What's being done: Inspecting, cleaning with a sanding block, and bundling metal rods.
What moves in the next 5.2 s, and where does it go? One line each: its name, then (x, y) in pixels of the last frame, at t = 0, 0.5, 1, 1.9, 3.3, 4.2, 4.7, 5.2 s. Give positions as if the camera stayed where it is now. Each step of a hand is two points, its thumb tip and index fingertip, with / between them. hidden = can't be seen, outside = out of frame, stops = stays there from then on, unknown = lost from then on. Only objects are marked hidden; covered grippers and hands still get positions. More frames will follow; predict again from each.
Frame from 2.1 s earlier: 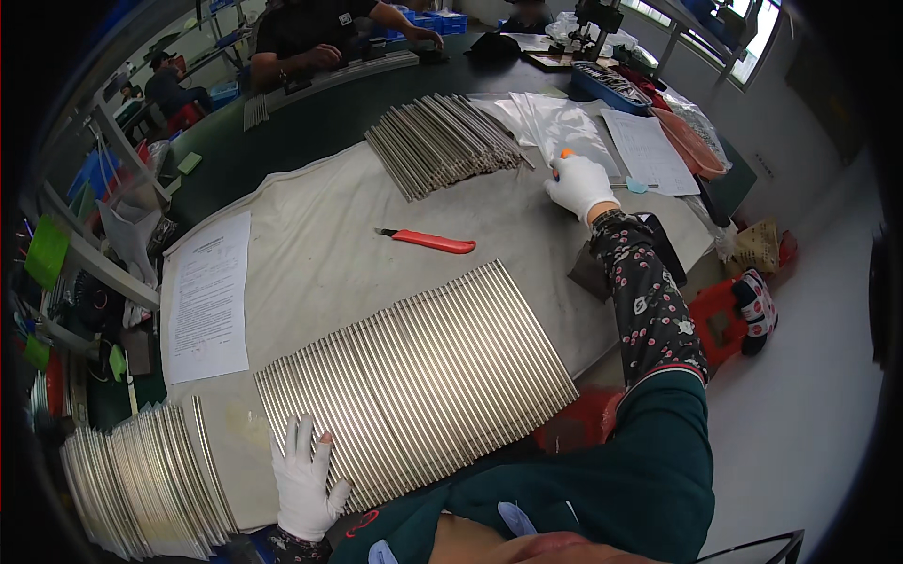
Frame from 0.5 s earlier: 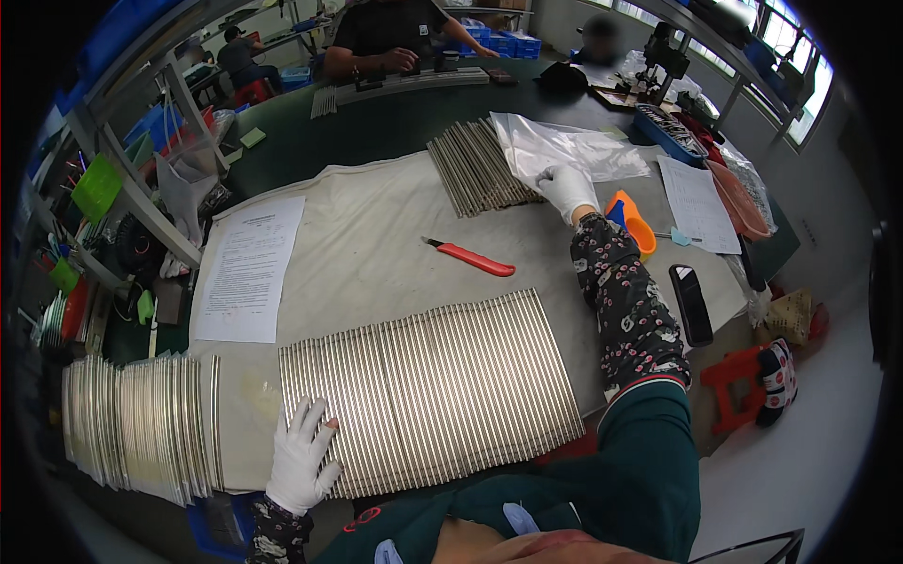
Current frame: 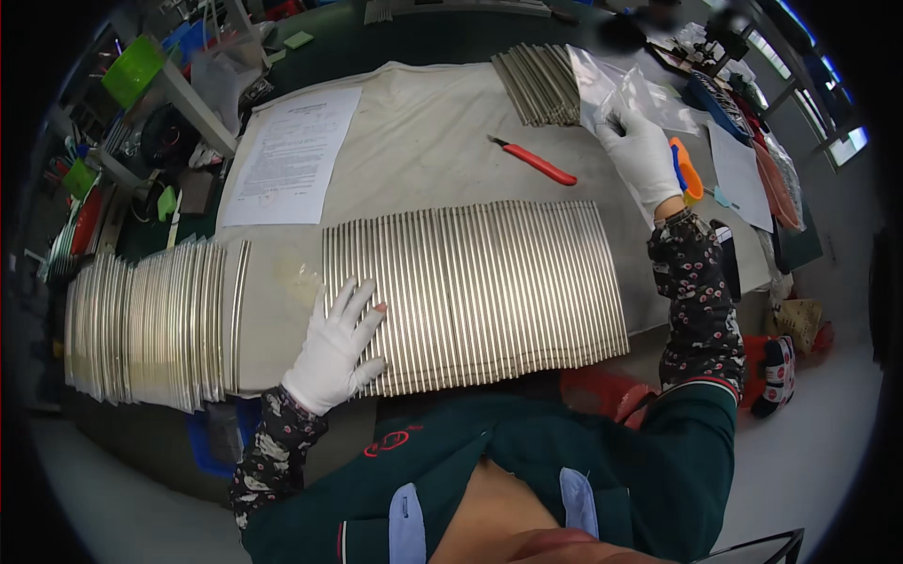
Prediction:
clear plastic bag: (610, 116) (613, 192) stops
bundle of metal rods: (412, 300) (416, 305) (431, 345) (471, 328) (448, 214) (451, 208) (461, 198) (467, 199)
left hand: (385, 362)/(379, 308) (356, 268)/(348, 234) (361, 321)/(350, 276) (469, 408)/(499, 409) (460, 298)/(455, 237) (498, 271)/(478, 170) (501, 236)/(489, 169) (522, 243)/(511, 170)
right hand: (597, 121)/(610, 123) (374, 275)/(392, 228) (391, 328)/(404, 273) (456, 434)/(443, 424) (359, 306)/(359, 208) (398, 286)/(448, 96) (677, 261)/(709, 228) (641, 260)/(659, 207)

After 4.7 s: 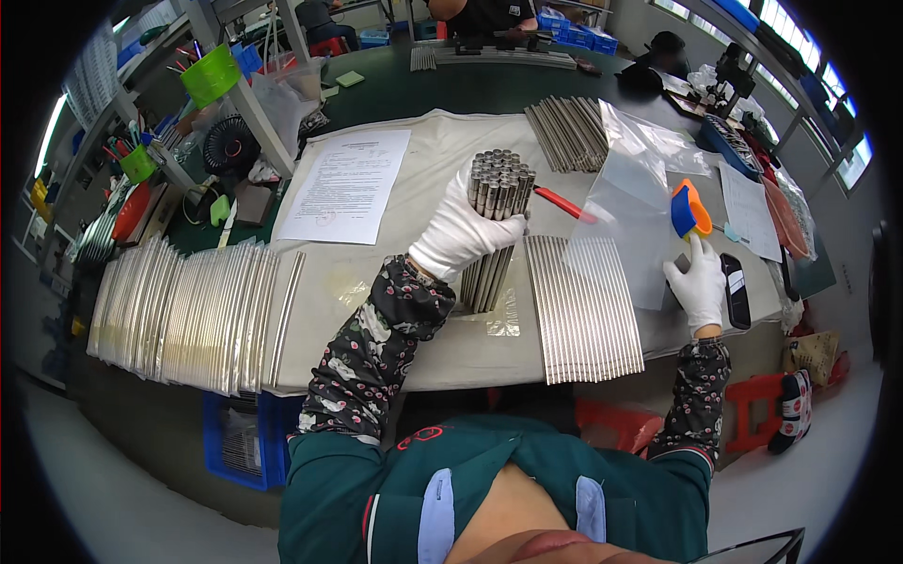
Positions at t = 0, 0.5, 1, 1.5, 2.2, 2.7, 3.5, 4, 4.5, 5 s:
bundle of metal rods: (494, 223) (506, 223) (494, 212) (509, 214) (503, 212) (479, 200) (480, 197) (467, 206) (481, 229) (487, 244)
brown sanding block: (679, 271) (679, 271) (679, 271) (679, 271) (669, 173) (499, 112) (510, 104) (495, 134) hidden hidden
single metal rod: hidden hidden (538, 272) (526, 316) stops
left hand: (524, 218)/(517, 179) (537, 222)/(530, 180) (524, 214)/(512, 193) (533, 208)/(526, 195) (534, 215)/(528, 174) (512, 190)/(504, 144) (507, 199)/(498, 152) (502, 199)/(494, 151) (509, 241)/(504, 192) (524, 234)/(518, 192)
right hand: (667, 264)/(692, 235) (617, 235)/(627, 200) (547, 286)/(548, 273) (587, 331)/(584, 294) (665, 194)/(679, 154) (503, 113)/(493, 78) (496, 115)/(488, 86) (500, 134)/(481, 92) (513, 214)/(522, 190) (511, 220)/(509, 181)

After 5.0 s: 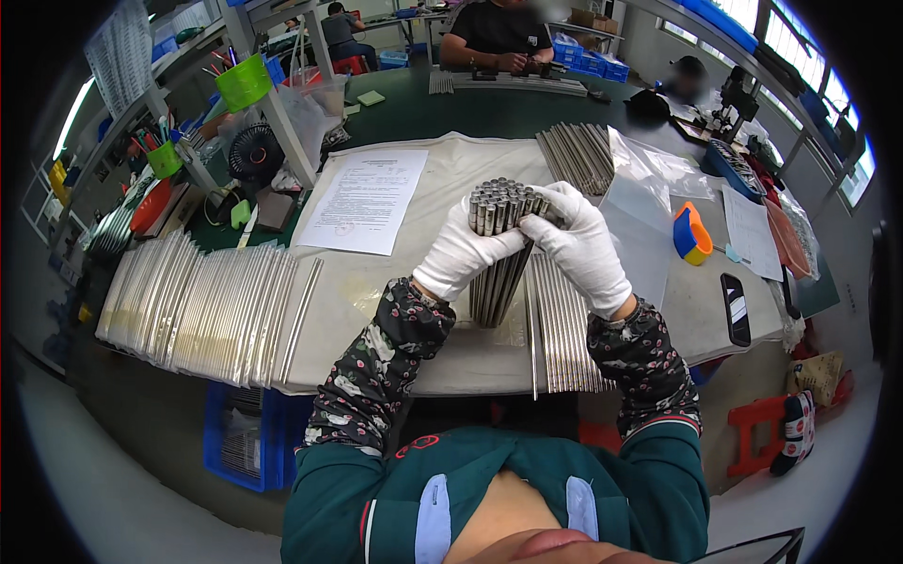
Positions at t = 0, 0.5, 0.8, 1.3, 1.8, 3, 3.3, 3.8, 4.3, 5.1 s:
bundle of metal rods: (499, 244) (501, 250) (500, 250) (493, 251) (496, 251) (484, 252) (485, 254) (487, 252) (482, 253) (479, 255)
left hand: (530, 236)/(525, 202) (527, 234)/(523, 202) (520, 233)/(517, 199) (514, 234)/(509, 201) (513, 228)/(508, 201) (495, 222)/(492, 200) (493, 224)/(492, 206) (495, 221)/(489, 197) (479, 224)/(482, 201) (478, 224)/(477, 206)
right hand: (519, 225)/(519, 193) (517, 222)/(520, 197) (515, 218)/(528, 211) (507, 209)/(511, 195) (512, 209)/(515, 198) (495, 203)/(496, 186) (494, 209)/(489, 182) (491, 203)/(488, 187) (492, 198)/(481, 177) (477, 204)/(472, 188)

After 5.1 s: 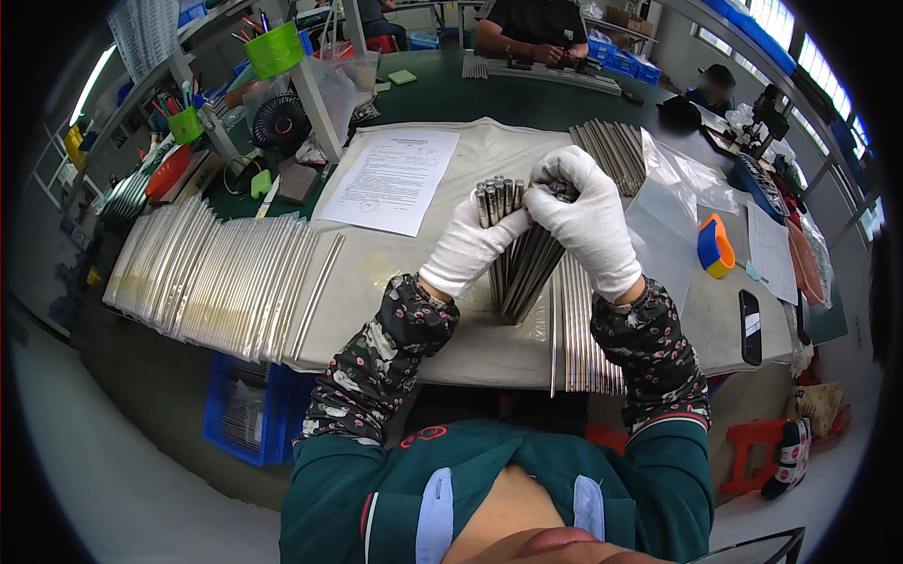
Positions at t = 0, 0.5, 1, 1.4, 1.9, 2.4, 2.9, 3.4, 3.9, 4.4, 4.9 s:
bundle of metal rods: (529, 244) (532, 243) (530, 244) (529, 247) (539, 246) (533, 243) (539, 237) (523, 222) (505, 215) (523, 208) (507, 227)
brown sanding block: hidden hidden hidden hidden hidden hidden hidden hidden (562, 212) (586, 110) (568, 216)
single metal rod: hidden hidden hidden hidden (447, 249) (535, 332) (546, 324) stops
left hand: (531, 212)/(530, 193) (538, 214)/(537, 190) (543, 231)/(537, 210) (544, 237)/(537, 206) (467, 237)/(480, 243) (535, 361)/(538, 350) (534, 297)/(519, 238) (533, 264)/(530, 226) (537, 209)/(528, 170) (552, 201)/(539, 157) (536, 228)/(528, 187)
right hand: (534, 191)/(530, 174) (533, 193)/(525, 173) (528, 196)/(520, 174) (521, 202)/(515, 183) (533, 197)/(531, 183) (529, 195)/(527, 183) (529, 198)/(539, 163) (488, 229)/(508, 177) (558, 235)/(568, 205) (588, 129)/(589, 95) (554, 230)/(566, 198)

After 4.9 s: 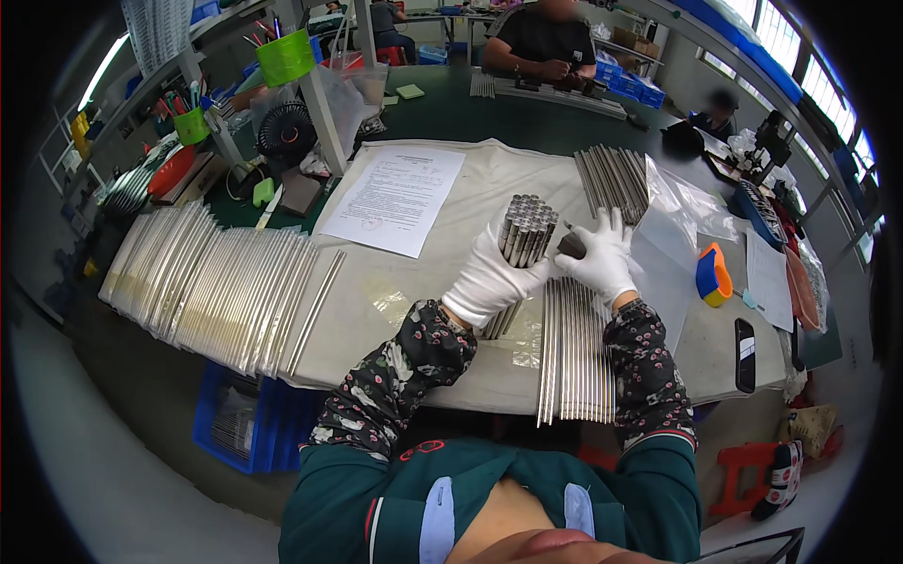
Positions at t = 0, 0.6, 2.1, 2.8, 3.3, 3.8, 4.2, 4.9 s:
clear plastic bag: (659, 275) (659, 275) (659, 275) (659, 275) (659, 275) (659, 275) (659, 275) (730, 325)
bundle of metal rods: (515, 261) (491, 325) (523, 240) (524, 244) (486, 254) (544, 384) (588, 385) (632, 402)
brown sanding block: (574, 247) (594, 260) (572, 143) (612, 168) (698, 325) (701, 337) stops
left hand: (544, 262)/(538, 220) (488, 316)/(507, 337) (560, 219)/(552, 176) (564, 243)/(555, 199) (552, 286)/(546, 257) (576, 362)/(575, 356) (638, 258)/(645, 243) (676, 328)/(673, 319)
right hand: (559, 259)/(572, 227) (472, 353)/(477, 312) (572, 150)/(571, 122) (608, 192)/(611, 162) (704, 330)/(724, 330) (590, 414)/(569, 402) (636, 456)/(612, 421) (675, 455)/(658, 424)

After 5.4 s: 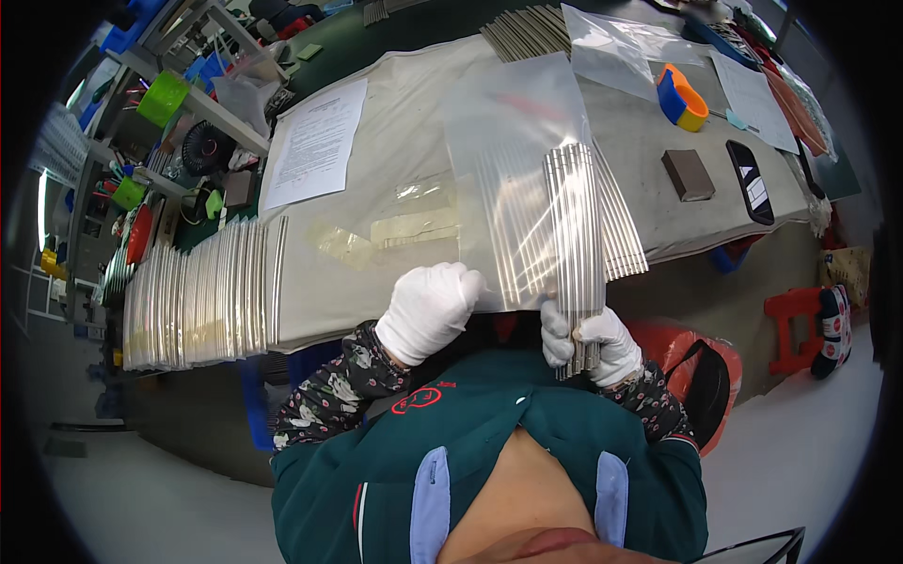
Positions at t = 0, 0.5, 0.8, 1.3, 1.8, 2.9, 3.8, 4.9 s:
clear plastic bag: (519, 183) (399, 232) (366, 266) (376, 264) (394, 235) stops
bundle of metal rods: (576, 258) (453, 221) (409, 239) (386, 216) stops
bundle of metal rods: (564, 219) (564, 219) (564, 219) (564, 219) (556, 209) (574, 112) (496, 119) (497, 121)
left hand: (475, 292)/(469, 289) (372, 381)/(364, 390) (326, 369)/(318, 375) (316, 364)/(308, 360) (465, 205)/(494, 176) (557, 100)/(552, 49) (476, 62)/(465, 40) (480, 60)/(474, 42)
right hand: (584, 333)/(549, 291) (387, 300)/(379, 288) (354, 304)/(361, 259) (439, 299)/(432, 304) (608, 202)/(589, 232) (592, 65)/(586, 61) (479, 51)/(486, 41) (468, 43)/(468, 29)

